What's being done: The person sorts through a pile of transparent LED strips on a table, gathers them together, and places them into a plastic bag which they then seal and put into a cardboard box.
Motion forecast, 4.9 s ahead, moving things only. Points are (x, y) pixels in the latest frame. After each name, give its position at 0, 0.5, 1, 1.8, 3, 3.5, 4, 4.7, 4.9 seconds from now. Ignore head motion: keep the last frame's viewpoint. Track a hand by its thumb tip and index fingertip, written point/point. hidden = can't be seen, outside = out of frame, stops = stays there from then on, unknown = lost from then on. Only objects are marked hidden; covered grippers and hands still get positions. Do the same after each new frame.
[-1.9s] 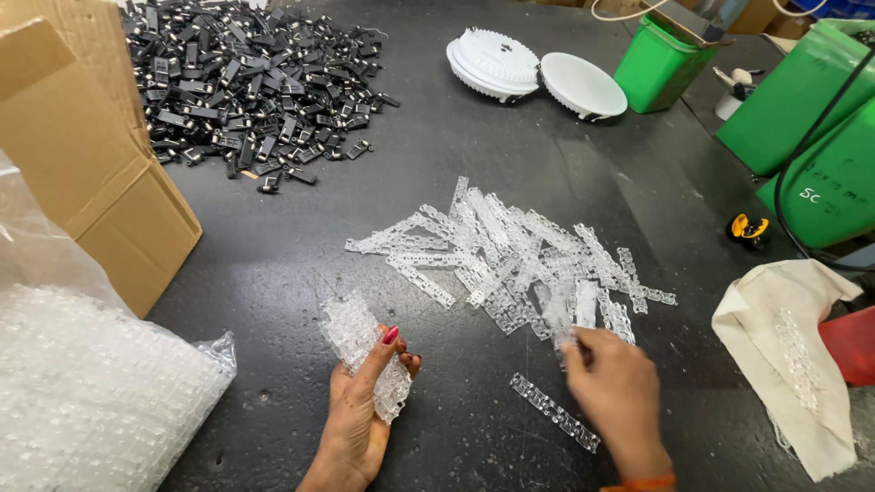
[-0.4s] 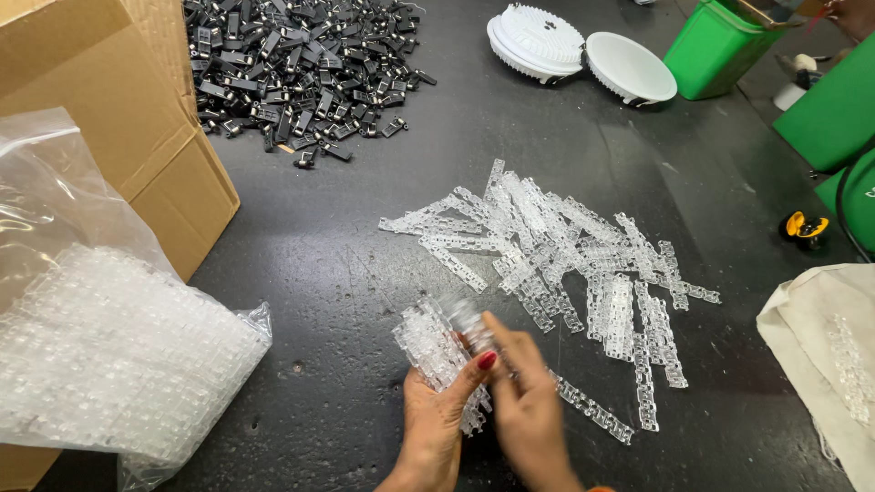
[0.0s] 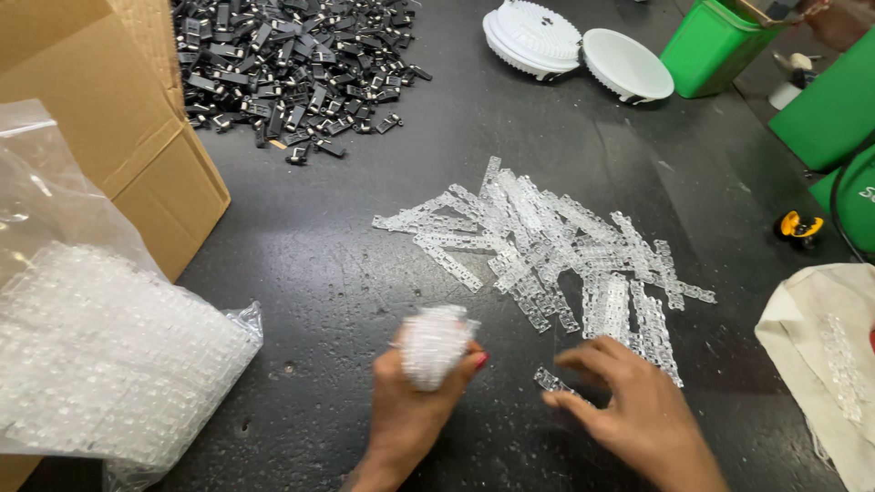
bundle of clear plastic strips: (435, 347) (407, 330) (386, 327) (406, 345) (395, 325) (431, 343) (434, 334) (420, 334) (422, 336)
left hand: (483, 359)/(462, 328) (443, 335)/(434, 320) (422, 323)/(411, 310) (441, 334)/(428, 316) (435, 323)/(418, 307) (478, 349)/(468, 329) (476, 350)/(468, 326) (461, 337)/(456, 324) (465, 338)/(458, 324)
right hand: (545, 397)/(555, 359) (547, 322)/(550, 304) (517, 366)/(511, 344) (476, 360)/(465, 327) (522, 384)/(517, 361) (532, 339)/(520, 316) (546, 334)/(557, 300) (565, 332)/(568, 314) (531, 347)/(541, 331)

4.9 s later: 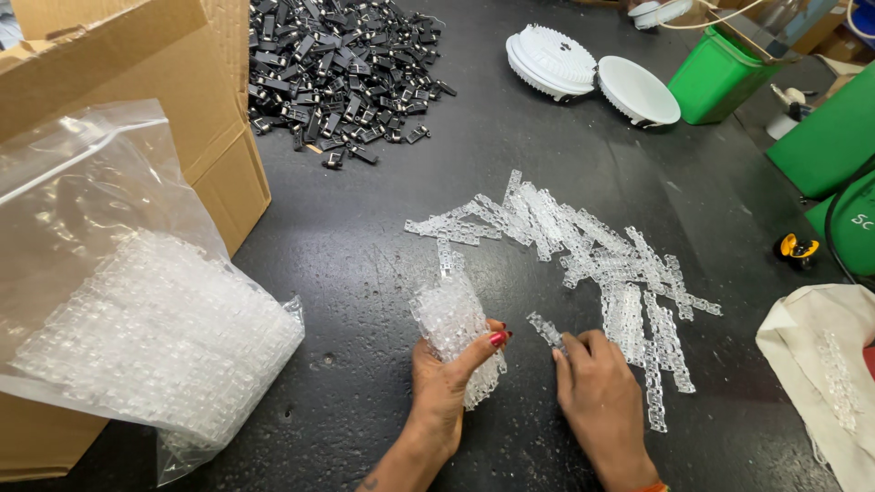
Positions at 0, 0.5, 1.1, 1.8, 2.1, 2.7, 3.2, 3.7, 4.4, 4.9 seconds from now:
bundle of clear plastic strips: (458, 335) (464, 329) (514, 344) (486, 360) (403, 298) outside (41, 252) (116, 180) hidden hidden
clear zip bag of plastic strips: (142, 310) (142, 310) (142, 310) (142, 310) (142, 310) (147, 321) (153, 334) (189, 308) (166, 321) (155, 309)
left hand: (500, 338)/(491, 325) (509, 339)/(482, 315) (534, 372)/(512, 320) (507, 344)/(497, 327) (428, 330)/(408, 258) outside/(30, 141) (7, 337)/(21, 296) (161, 231)/(149, 230) (126, 265)/(71, 252) outside
right hand: (555, 351)/(564, 336) (519, 340)/(501, 313) (531, 331)/(527, 297) (490, 326)/(488, 300) (483, 227)/(454, 192) (93, 193)/(68, 174) (86, 168)/(53, 144) (137, 281)/(118, 274) outside/(39, 263) (199, 256)/(200, 217)

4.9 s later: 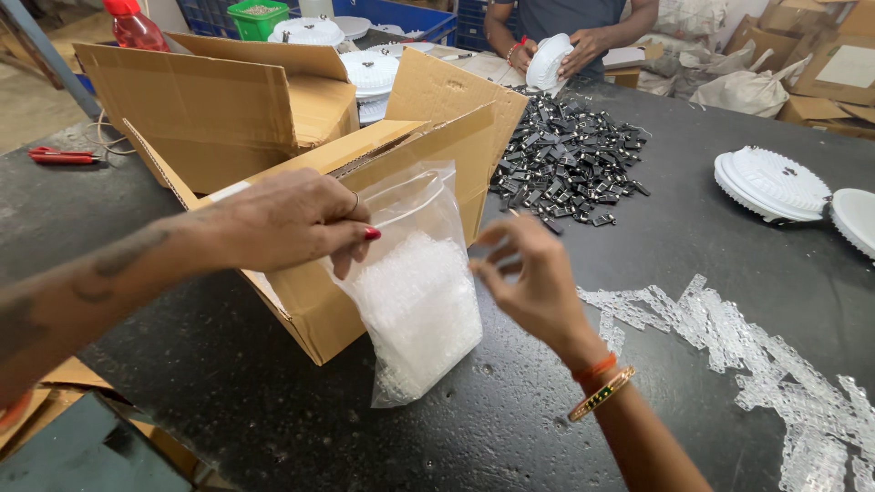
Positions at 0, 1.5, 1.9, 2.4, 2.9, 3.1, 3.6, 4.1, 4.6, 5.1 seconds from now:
clear zip bag of plastic strips: (414, 290) (484, 337) stops
left hand: (371, 239)/(358, 259) (676, 414)/(672, 403) (668, 448)/(677, 452) (660, 452)/(670, 460) (660, 445)/(669, 454) (658, 442)/(667, 451) (658, 440)/(667, 449) (661, 446)/(670, 453) (661, 448)/(669, 457) outside/(725, 485)
right hand: (468, 265)/(475, 244) (849, 491)/(867, 468) outside outside outside outside outside outside outside outside

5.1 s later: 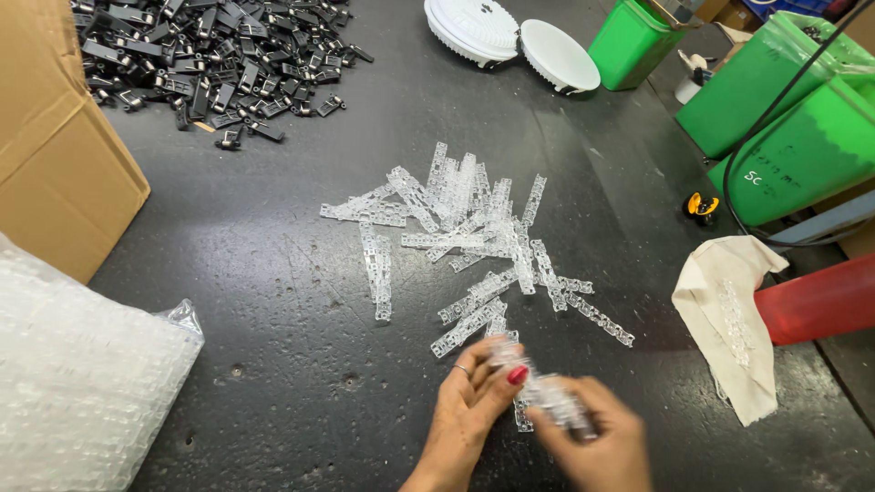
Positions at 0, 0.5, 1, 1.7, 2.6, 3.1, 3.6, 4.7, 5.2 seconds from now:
bundle of clear plastic strips: (541, 391) (397, 360) (447, 382) (389, 354) (385, 354) (380, 351) (399, 342) (374, 341) (385, 347)
left hand: (512, 371)/(507, 340) (382, 315)/(399, 313) (447, 338)/(451, 327) (380, 311)/(384, 324) (377, 310)/(379, 307) (373, 308)/(373, 304) (377, 305)/(398, 300) (392, 298)/(393, 302) (397, 304)/(388, 298)
right hand: (532, 420)/(542, 391) (526, 393)/(547, 369) (486, 373)/(490, 343) (553, 405)/(567, 379) (498, 304)/(490, 281) (458, 299)/(452, 271) (437, 323)/(434, 282) (488, 371)/(492, 346) (452, 332)/(454, 319)

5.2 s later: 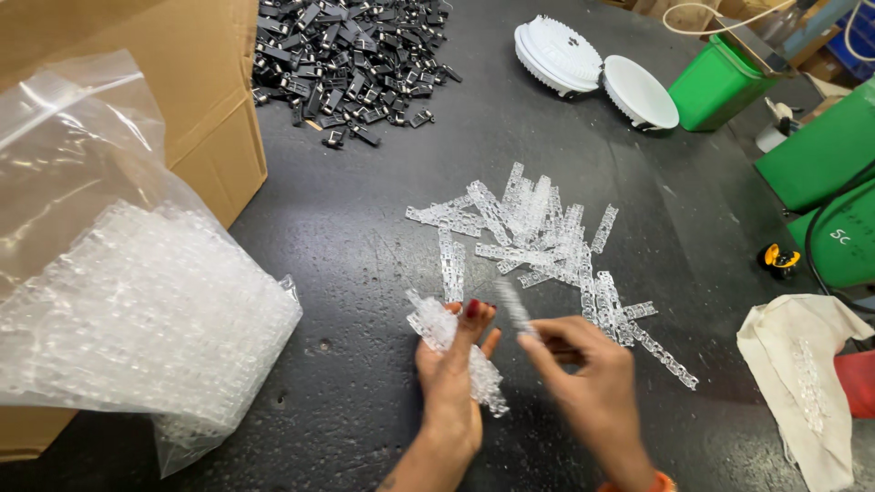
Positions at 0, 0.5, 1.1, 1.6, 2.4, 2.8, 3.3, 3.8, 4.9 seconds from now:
bundle of clear plastic strips: (457, 350) (376, 319) (399, 323) (414, 337) (446, 341) (479, 354) (449, 342) (471, 355) (433, 325)
left hand: (475, 312)/(462, 306) (372, 278)/(365, 276) (398, 281)/(391, 281) (420, 290)/(409, 294) (480, 315)/(459, 304) (517, 350)/(492, 326) (476, 315)/(455, 299) (496, 333)/(488, 318) (461, 299)/(440, 288)
right hand: (522, 346)/(524, 334) (438, 290)/(452, 267) (494, 357)/(502, 333) (519, 340)/(530, 322) (535, 319)/(542, 310) (606, 390)/(614, 366) (616, 385)/(624, 376) (516, 374)/(522, 347) (605, 355)/(616, 346)

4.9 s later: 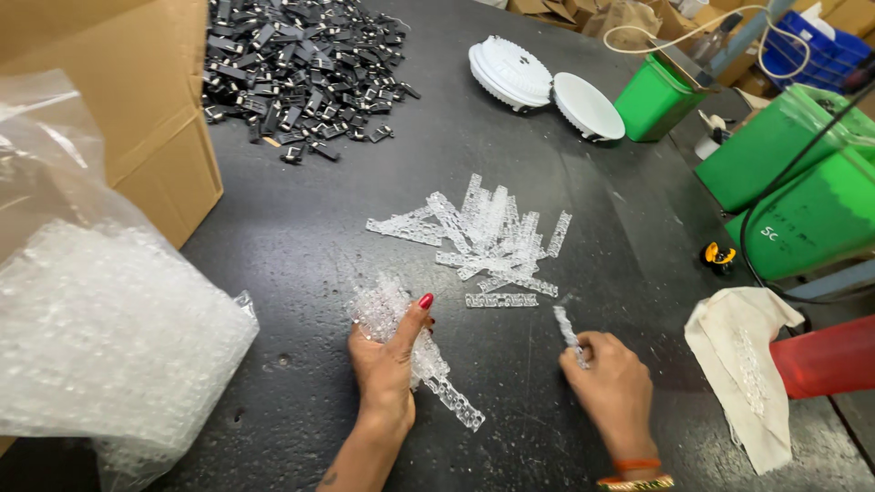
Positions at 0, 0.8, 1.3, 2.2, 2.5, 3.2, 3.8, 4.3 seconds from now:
bundle of clear plastic strips: (401, 332) (393, 333) (383, 335) (488, 340) (414, 313) (382, 307) (386, 307) (407, 320)
left hand: (427, 304)/(406, 295) (413, 302)/(381, 290) (404, 304)/(380, 295) (488, 362)/(477, 319) (452, 315)/(439, 297) (414, 295)/(399, 288) (419, 297)/(409, 289) (432, 310)/(418, 293)
right hand: (571, 352)/(581, 343) (479, 391)/(480, 383) (498, 388)/(511, 369) (556, 277)/(531, 244) (552, 313)/(549, 299) (575, 281)/(584, 277) (577, 302)/(585, 284) (449, 328)/(449, 316)

